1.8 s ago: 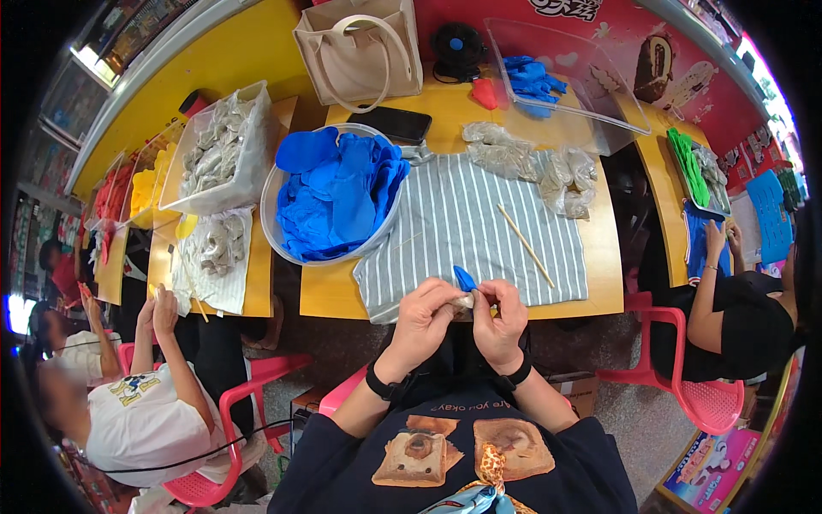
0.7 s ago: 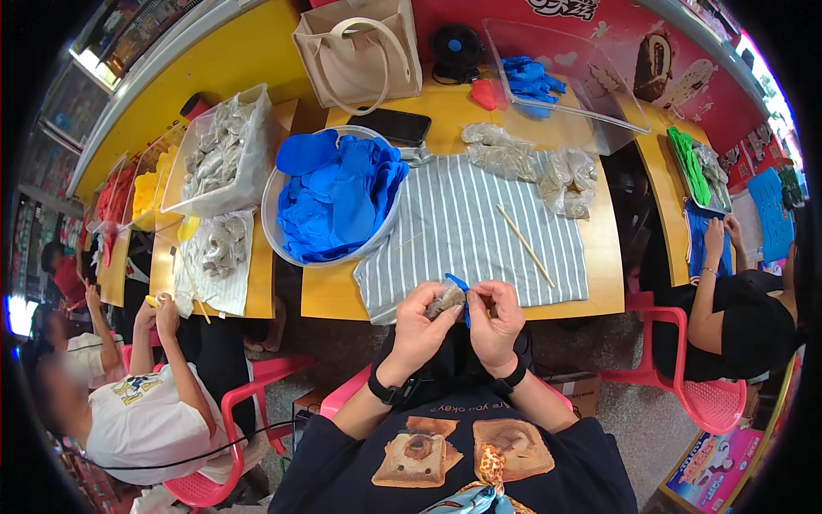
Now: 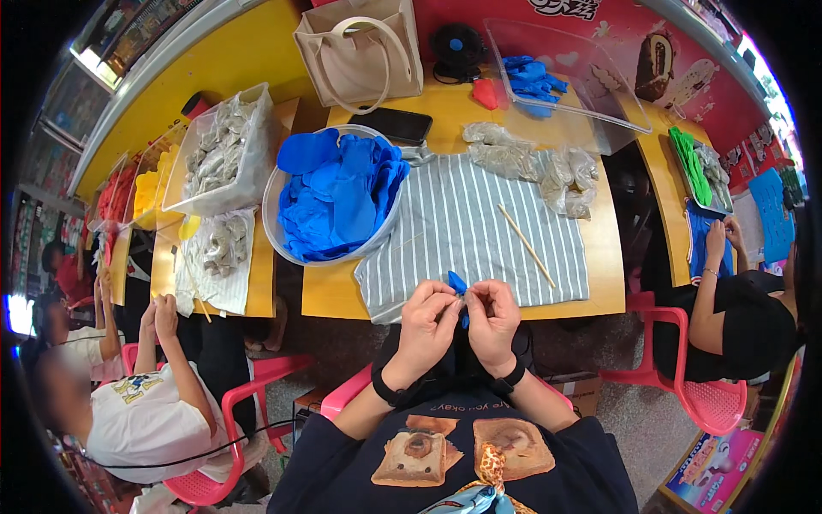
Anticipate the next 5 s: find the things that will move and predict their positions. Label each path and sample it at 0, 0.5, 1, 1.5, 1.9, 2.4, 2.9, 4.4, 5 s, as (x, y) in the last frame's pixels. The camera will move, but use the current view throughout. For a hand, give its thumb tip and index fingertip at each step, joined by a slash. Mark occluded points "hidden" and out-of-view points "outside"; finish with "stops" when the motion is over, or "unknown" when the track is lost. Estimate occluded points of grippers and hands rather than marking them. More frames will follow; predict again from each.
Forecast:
blue fabric pouch: (457, 284) (460, 281) (464, 279) (470, 275) (472, 271) (467, 271) (470, 273) (451, 306) (468, 295)
small clear packet of grey filling: (447, 301) (449, 300) (451, 299) (451, 289) (451, 282) (454, 285) (458, 289) (471, 310) (478, 311)
left hand: (458, 305)/(457, 302) (465, 291)/(457, 292) (456, 299)/(455, 287) (453, 287)/(456, 278) (458, 281)/(458, 276) (452, 285)/(452, 281) (463, 288)/(461, 282) (461, 280)/(461, 282) (479, 296)/(483, 266)
right hand: (469, 294)/(476, 289) (478, 290)/(478, 291) (474, 295)/(475, 297) (469, 295)/(474, 296) (472, 292)/(478, 284) (472, 290)/(471, 285) (477, 295)/(481, 287) (478, 310)/(475, 307) (483, 299)/(490, 300)

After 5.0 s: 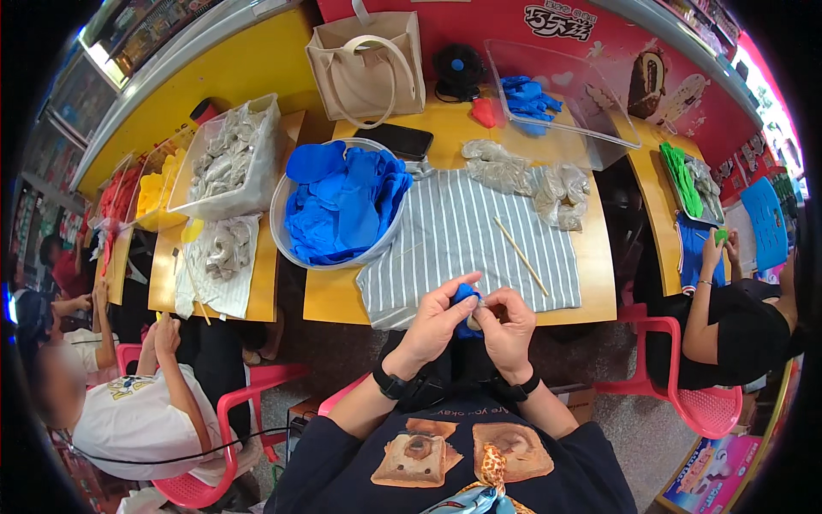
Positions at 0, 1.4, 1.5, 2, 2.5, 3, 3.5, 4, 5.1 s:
small clear packet of grey filling: (474, 317) (468, 302) (469, 300) (472, 295) (469, 291) (468, 302) (470, 301) (469, 305) hidden
left hand: (475, 303)/(478, 275) (459, 297)/(456, 301) (459, 299)/(456, 302) (462, 302)/(457, 301) (456, 292)/(454, 284) (458, 297)/(463, 281) (462, 305)/(468, 281) (464, 305)/(468, 284) (458, 318)/(470, 301)
right hand: (478, 306)/(485, 307) (473, 303)/(477, 298) (474, 302)/(477, 295) (475, 294)/(479, 295) (470, 296)/(477, 298) (469, 305)/(475, 300) (471, 307)/(479, 299) (472, 316)/(478, 315) (465, 342)/(469, 335)

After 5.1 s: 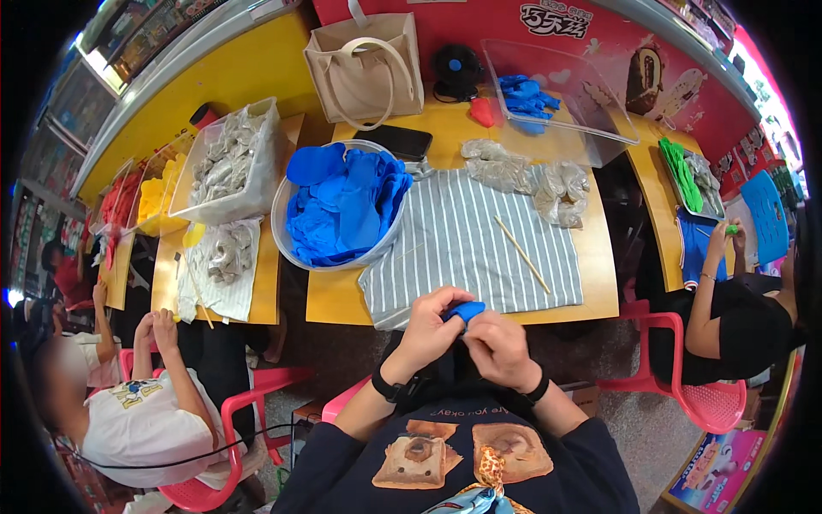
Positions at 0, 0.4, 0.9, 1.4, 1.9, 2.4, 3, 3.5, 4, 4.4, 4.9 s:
blue fabric pouch: (466, 311) (480, 313) (476, 323) (491, 337) (488, 342) (479, 329) (483, 338) (477, 342) (491, 343) stops
left hand: (462, 315)/(474, 298) (470, 332)/(477, 301) (463, 321)/(464, 314) (429, 300)/(432, 286) (444, 304)/(449, 294) (475, 335)/(478, 317) (477, 340)/(477, 327) (453, 323)/(461, 311) (440, 324)/(447, 312) (453, 328)/(458, 312) (463, 334)/(469, 318)
right hand: (469, 339)/(473, 332) (500, 318)/(501, 311) (484, 323)/(482, 317) (511, 340)/(511, 337) (508, 329)/(507, 323) (494, 331)/(492, 321) (497, 333)/(500, 333) (498, 349)/(498, 346) (510, 334)/(509, 332) (505, 352)/(503, 344) (501, 334)/(501, 321)

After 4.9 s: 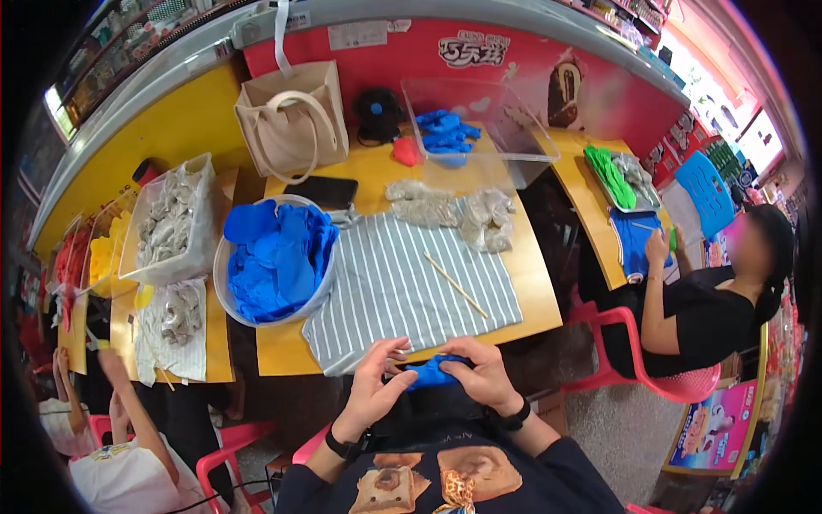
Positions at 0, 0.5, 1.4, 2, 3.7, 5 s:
blue fabric pouch: (433, 373) (412, 377) (426, 366) (428, 372) hidden hidden
blue fabric pouch: hidden hidden hidden hidden (303, 285) (428, 377)
left hand: (409, 371)/(412, 355) (399, 371)/(399, 372) (415, 369)/(417, 358) (411, 376)/(412, 367) (393, 377)/(400, 370) (394, 385)/(390, 376)
right hand: (445, 366)/(442, 353) (470, 353)/(465, 341) (430, 378)/(421, 362) (434, 382)/(434, 369) (313, 292)/(295, 272) (433, 380)/(431, 377)

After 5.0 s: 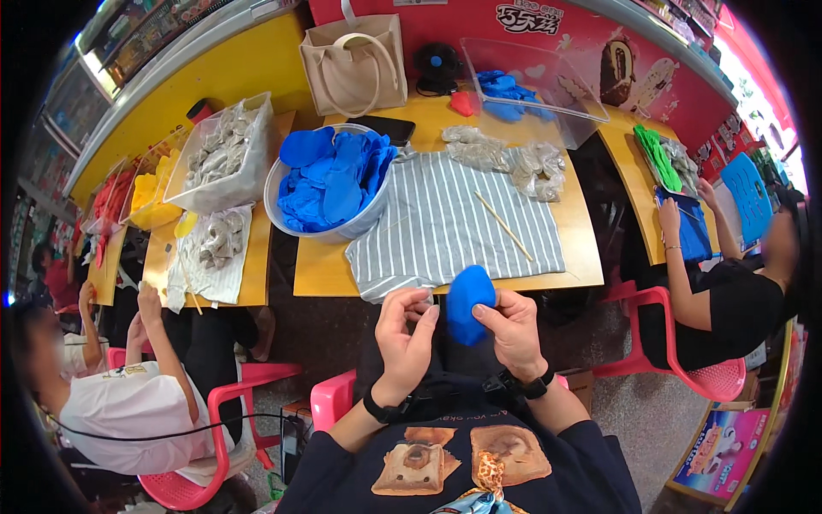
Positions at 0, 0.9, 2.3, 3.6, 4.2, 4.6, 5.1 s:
blue fabric pouch: (469, 303) (467, 303) (467, 292) (463, 296) (463, 299) (455, 284) (467, 278)
left hand: (432, 308)/(430, 298) (461, 318)/(464, 319) (457, 298)/(467, 287) (470, 308)/(472, 304) (453, 299)/(461, 289) (444, 290)/(449, 269) (466, 275)/(462, 256)
right hand: (474, 307)/(472, 304) (474, 321)/(479, 322) (466, 312)/(471, 313) (477, 297)/(480, 293) (483, 296)/(492, 281) (464, 304)/(467, 295) (469, 311)/(471, 308)

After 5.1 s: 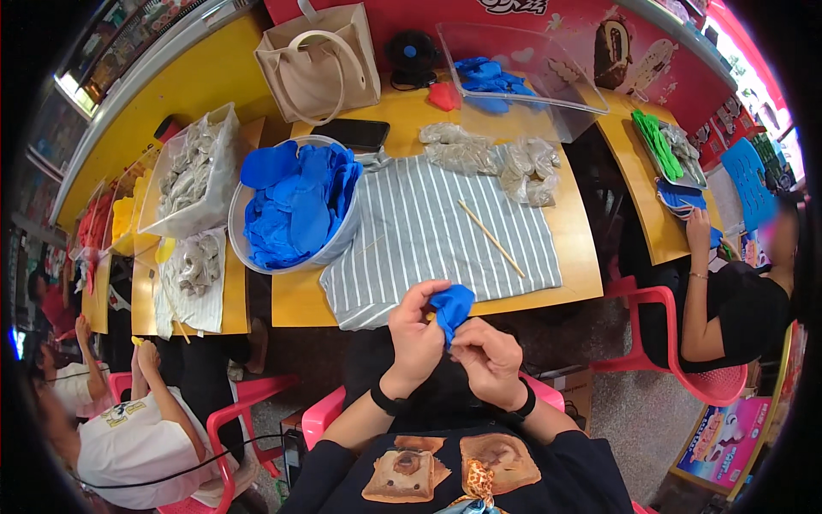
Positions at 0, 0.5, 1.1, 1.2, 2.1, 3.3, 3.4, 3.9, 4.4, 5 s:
blue fabric pouch: (451, 308) (444, 302) (461, 325) (458, 341) (452, 326) (450, 336) (452, 334) (454, 329) (452, 326) (434, 318)
left hand: (450, 303)/(446, 282) (454, 300)/(454, 290) (469, 344)/(473, 337) (465, 359)/(467, 357) (460, 342)/(462, 335) (450, 333)/(453, 329) (452, 334)/(453, 330) (445, 339)/(449, 333) (441, 330)/(436, 327) (428, 323)/(432, 310)
right hand: (454, 345)/(456, 343) (454, 346)/(457, 337) (480, 313)/(475, 310) (470, 323)/(467, 323) (475, 333)/(476, 335) (469, 324)/(465, 319) (470, 324)/(466, 318) (486, 318)/(486, 313) (468, 338)/(470, 332) (508, 267)/(507, 262)

